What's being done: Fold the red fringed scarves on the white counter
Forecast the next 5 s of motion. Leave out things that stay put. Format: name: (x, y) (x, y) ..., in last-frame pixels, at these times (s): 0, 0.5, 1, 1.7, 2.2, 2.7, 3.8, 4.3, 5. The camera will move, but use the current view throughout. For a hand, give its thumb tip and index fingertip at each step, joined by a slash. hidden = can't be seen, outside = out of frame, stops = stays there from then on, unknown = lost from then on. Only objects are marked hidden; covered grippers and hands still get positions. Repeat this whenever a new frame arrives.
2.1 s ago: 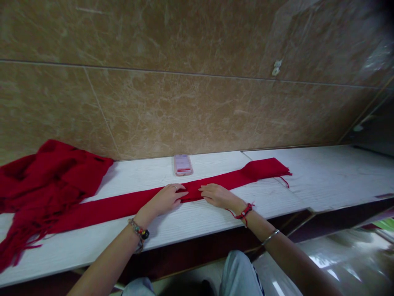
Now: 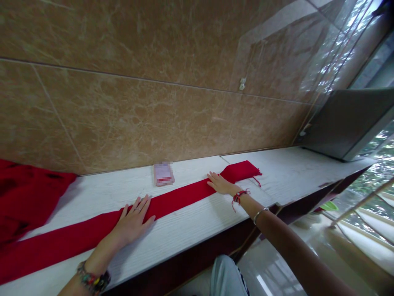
red fringed scarf, folded lengthwise: (166, 203) (166, 203) (166, 203) (166, 203) (163, 206) (160, 208) (164, 207) (159, 210) (157, 212)
left hand: (154, 216)/(151, 199) (141, 215)/(141, 199) (143, 210)/(144, 197) (92, 237)/(92, 219) (29, 258)/(30, 253) outside outside outside outside
right hand: (208, 186)/(204, 181) (205, 190)/(205, 179) (203, 188)/(203, 177) (166, 208)/(163, 196) (167, 210)/(164, 198) (167, 210)/(164, 198) (144, 224)/(137, 215) (76, 259)/(79, 254) (49, 272)/(57, 263)

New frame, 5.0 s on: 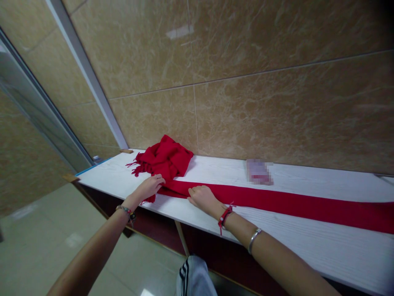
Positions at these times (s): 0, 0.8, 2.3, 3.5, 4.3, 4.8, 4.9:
red fringed scarf, folded lengthwise: (255, 199) (254, 198) (256, 200) (259, 200) (269, 198) stops
left hand: (161, 184)/(165, 186) (165, 190)/(167, 191) (157, 195)/(163, 197) (172, 195)/(174, 192) (193, 194)/(190, 184) (191, 194)/(189, 184) (197, 192)/(195, 183)
right hand: (190, 197)/(192, 196) (188, 197)/(188, 198) (189, 202)/(186, 203) (208, 202)/(208, 188) (212, 204)/(214, 189) (244, 205)/(244, 188) (249, 205)/(249, 187)

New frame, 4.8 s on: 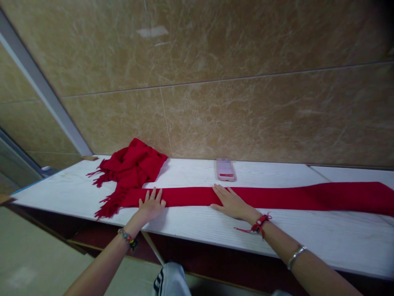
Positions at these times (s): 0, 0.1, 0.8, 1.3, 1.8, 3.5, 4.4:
red fringed scarf, folded lengthwise: (234, 196) (234, 196) (234, 196) (234, 196) (239, 193) (246, 191) (351, 171)
left hand: (161, 200)/(160, 190) (168, 198)/(167, 188) (186, 196)/(185, 186) (214, 197)/(213, 186) (238, 191)/(241, 187) (263, 181)/(260, 179) (393, 148)/outside
right hand: (210, 206)/(212, 188) (214, 204)/(216, 187) (259, 200)/(260, 187) (286, 202)/(286, 188) (260, 205)/(254, 202) (269, 202)/(267, 203) outside

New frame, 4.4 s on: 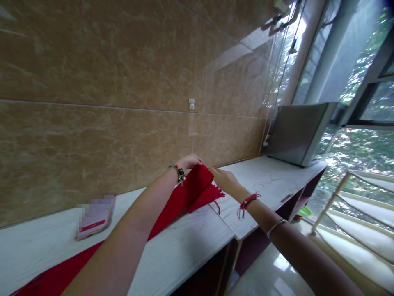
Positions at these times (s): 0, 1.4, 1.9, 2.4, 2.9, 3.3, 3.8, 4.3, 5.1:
red fringed scarf, folded lengthwise: (188, 187) (119, 239) (106, 244) (84, 258) (81, 256) (79, 258) (68, 264) (56, 271) (66, 270)
left hand: (201, 166)/(204, 165) (130, 219)/(132, 204) (79, 267)/(97, 253) (125, 247)/(127, 227) (127, 240)/(135, 222) (117, 234)/(130, 226) (117, 230)/(125, 226) (110, 227)/(118, 222) (113, 247)/(125, 240)
right hand: (215, 176)/(210, 172) (163, 210)/(158, 199) (128, 227)/(126, 216) (150, 211)/(150, 201) (154, 208)/(155, 197) (166, 201)/(166, 191) (168, 199)/(167, 193) (172, 211)/(163, 208) (174, 214)/(166, 212)

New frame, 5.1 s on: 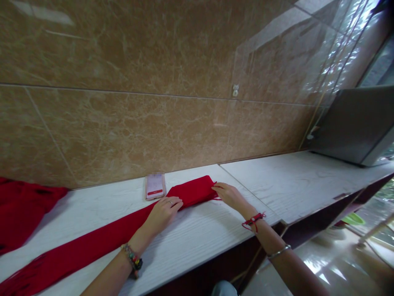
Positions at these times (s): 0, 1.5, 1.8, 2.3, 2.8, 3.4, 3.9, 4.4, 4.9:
red fringed scarf, folded lengthwise: (147, 215) (142, 216) (148, 216) (123, 228) (130, 224) (132, 217) stops
left hand: (176, 207)/(183, 203) (173, 210)/(180, 195) (139, 233)/(144, 213) (92, 238)/(103, 221) (90, 246)/(104, 238) (101, 233)/(111, 227) (108, 229)/(114, 227) (110, 228)/(115, 226) (110, 229)/(112, 232)
right hand: (219, 191)/(210, 189) (193, 191)/(190, 182) (161, 203)/(158, 192) (135, 239)/(130, 224) (141, 235)/(137, 220) (149, 221)/(135, 216) (141, 225)/(136, 222) (140, 223)/(139, 223) (138, 225)/(140, 227)

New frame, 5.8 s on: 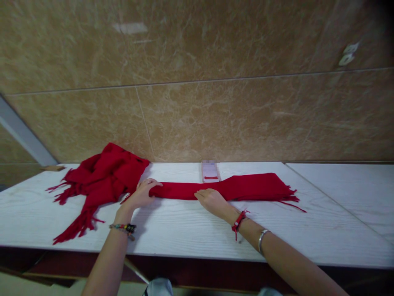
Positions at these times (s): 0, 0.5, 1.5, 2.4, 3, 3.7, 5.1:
red fringed scarf, folded lengthwise: (194, 190) (197, 192) (197, 192) (210, 191) (209, 191) (206, 190) (260, 183)
left hand: (152, 195)/(161, 186) (146, 197)/(159, 188) (145, 194)/(153, 192) (174, 198)/(175, 196) (180, 188)/(181, 189) (188, 183)/(189, 182) (260, 174)/(259, 166)
right hand: (200, 199)/(196, 197) (174, 200)/(174, 199) (171, 198)/(170, 197) (191, 194)/(189, 194) (189, 194)/(187, 194) (188, 197)/(188, 197) (283, 184)/(274, 179)

